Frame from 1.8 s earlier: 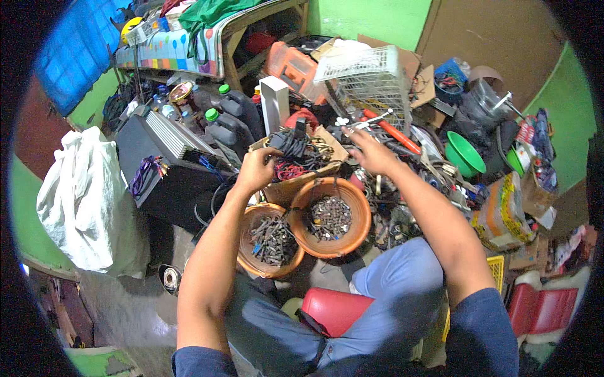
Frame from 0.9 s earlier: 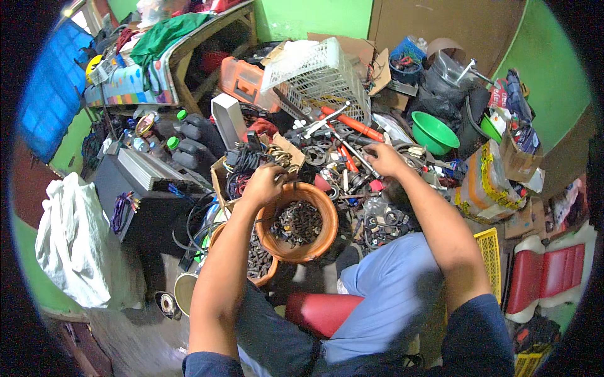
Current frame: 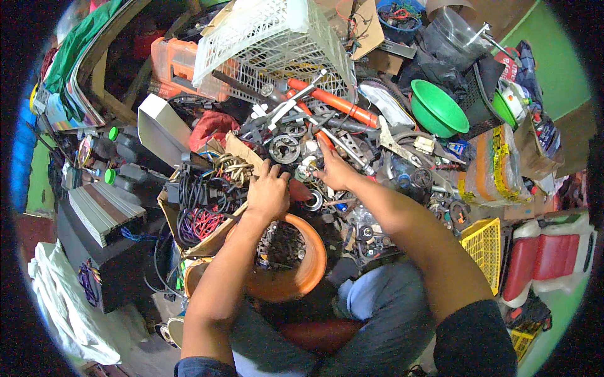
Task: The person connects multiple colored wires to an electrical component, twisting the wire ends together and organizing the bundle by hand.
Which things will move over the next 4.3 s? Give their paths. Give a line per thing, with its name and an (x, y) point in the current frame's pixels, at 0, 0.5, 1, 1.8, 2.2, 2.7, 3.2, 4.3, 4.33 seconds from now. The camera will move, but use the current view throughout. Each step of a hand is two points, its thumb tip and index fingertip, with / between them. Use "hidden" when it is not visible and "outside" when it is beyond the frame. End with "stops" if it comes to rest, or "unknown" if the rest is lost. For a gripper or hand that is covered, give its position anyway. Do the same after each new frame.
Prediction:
cardboard box of cables: (210, 198) (210, 198) (210, 198) (210, 198) (210, 198) (210, 198) (210, 198) (225, 189) (224, 189)
small black cable bundle: hidden (284, 176) (281, 163) (137, 272) (172, 234) (195, 225) hidden hidden hidden
left hand: (284, 191)/(283, 178) (283, 183)/(285, 172) (292, 174)/(285, 157) (149, 271)/(143, 256) (169, 240)/(167, 229) (197, 231)/(193, 220) (200, 213)/(190, 210) (201, 227)/(193, 219) (201, 227)/(193, 220)
right hand: (316, 173)/(322, 138) (329, 164)/(327, 161) (297, 125)/(297, 123) (139, 262)/(103, 253) (202, 231)/(198, 224) (228, 220)/(222, 210) (231, 240)/(221, 211) (262, 167)/(276, 150) (264, 167)/(275, 153)

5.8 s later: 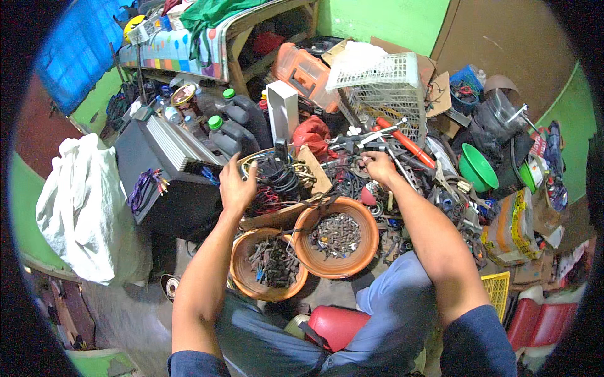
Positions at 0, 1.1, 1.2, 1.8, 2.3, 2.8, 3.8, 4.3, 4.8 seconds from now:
long thin black wire: hidden (346, 167) (346, 167) (346, 167) (352, 168) (326, 140) (262, 175) (278, 177) (256, 167)
left hand: (255, 166)/(238, 156) (341, 195)/(340, 187) (340, 195)/(339, 187) (340, 193)/(341, 177) (350, 183)/(345, 169) (312, 144)/(315, 144) (241, 185)/(242, 177) (247, 165)/(249, 160) (225, 162)/(228, 159)
right hand: (363, 158)/(360, 157) (360, 196)/(356, 188) (359, 199)/(354, 193) (366, 180)/(369, 173) (366, 143)/(358, 160) (390, 124)/(385, 125) (286, 187)/(288, 177) (308, 196)/(314, 213) (339, 150)/(337, 145)

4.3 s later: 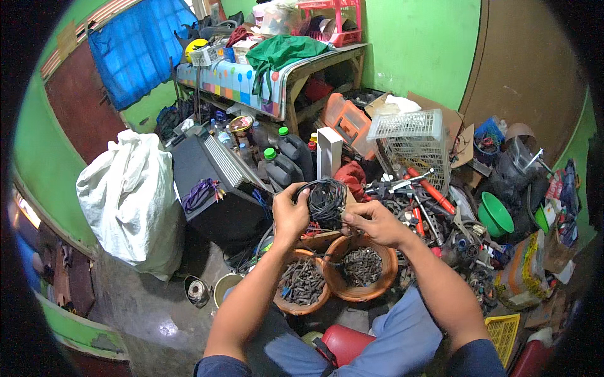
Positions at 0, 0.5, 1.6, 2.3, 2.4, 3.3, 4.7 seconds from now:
long thin black wire: (326, 200) (308, 191) (317, 197) (318, 187) (331, 191) (320, 183) (379, 204)
left hand: (302, 189)/(302, 186) (284, 184)/(286, 182) (295, 186)/(293, 184) (306, 185)/(307, 181) (319, 189)/(321, 185) (292, 174)/(296, 171) (349, 207)/(348, 191)
right hand: (348, 213)/(349, 228) (373, 187)/(371, 183) (356, 203)/(353, 205) (385, 196)/(386, 175) (375, 200)/(374, 181) (400, 172)/(397, 171) (385, 181)/(382, 182)

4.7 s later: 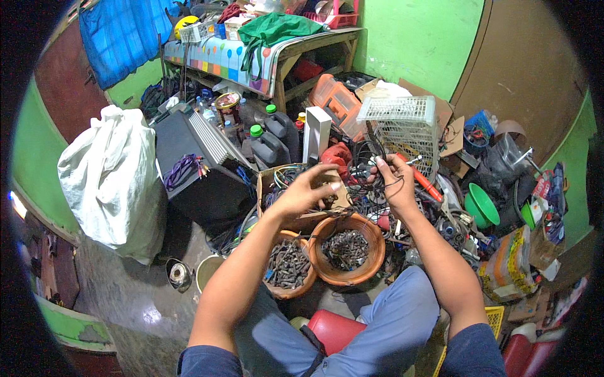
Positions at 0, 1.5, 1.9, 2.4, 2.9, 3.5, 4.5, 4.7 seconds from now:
long thin black wire: (370, 184) (354, 193) (354, 195) (342, 184) (330, 160) (334, 170) (342, 190) (338, 177)
left hand: (339, 185)/(338, 169) (344, 190)/(346, 177) (347, 198)/(347, 196) (321, 166)/(325, 172) (239, 151)/(246, 152) (229, 151)/(235, 156) (340, 181)/(342, 167) (307, 178)/(306, 172)
right hand: (377, 161)/(374, 162) (359, 173)/(357, 173) (358, 175)/(357, 172) (368, 170)/(366, 165) (424, 151)/(410, 151) (455, 153)/(435, 149) (346, 205)/(342, 191) (383, 157)/(371, 166)

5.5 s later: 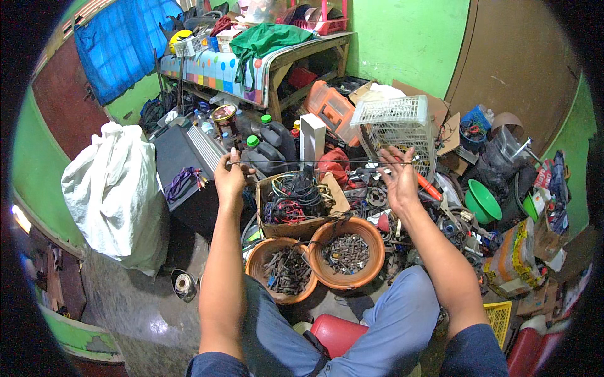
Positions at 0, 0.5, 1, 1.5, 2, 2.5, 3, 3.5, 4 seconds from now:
long thin black wire: (316, 163) (316, 168) (311, 163) (329, 176) (335, 187) (336, 165) (338, 179) (344, 178) (334, 169)
left hand: (234, 148)/(240, 154) (219, 155)/(235, 164) (201, 154)/(211, 164) (258, 173)/(262, 182) (336, 189)/(335, 200) (282, 171)/(268, 179) (307, 171)/(310, 174) (305, 184)/(298, 179) (234, 150)/(237, 158)
right hand: (414, 148)/(390, 149) (403, 153)/(401, 152) (404, 157)/(415, 146) (403, 180)/(413, 159) (344, 185)/(342, 166) (444, 141)/(433, 143) (374, 183)/(376, 171) (405, 147)/(394, 154) (450, 149)/(441, 152)

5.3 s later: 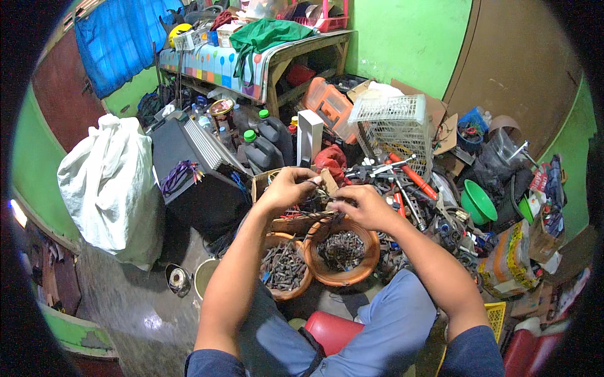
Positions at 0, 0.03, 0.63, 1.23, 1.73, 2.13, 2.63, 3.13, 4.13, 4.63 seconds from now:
long thin black wire: (324, 202) (323, 202) (340, 193) (338, 195) (335, 198) (339, 202) (333, 205) (333, 189) (323, 181) (320, 183)
left hand: (319, 181)/(319, 183) (318, 178)/(318, 181) (328, 189)/(328, 173) (336, 183)/(334, 180) (332, 176)/(333, 176) (334, 175)/(334, 177) (330, 173)/(330, 174) (302, 163)/(303, 165) (268, 154)/(272, 157) (253, 150)/(258, 154)
right hand: (337, 207)/(334, 192) (338, 201)/(335, 191) (377, 161)/(368, 165) (387, 153)/(376, 161) (372, 160)/(364, 172) (364, 166)/(361, 177) (341, 193)/(345, 191) (375, 159)/(368, 170) (362, 191)/(365, 184) (347, 180)/(346, 185)

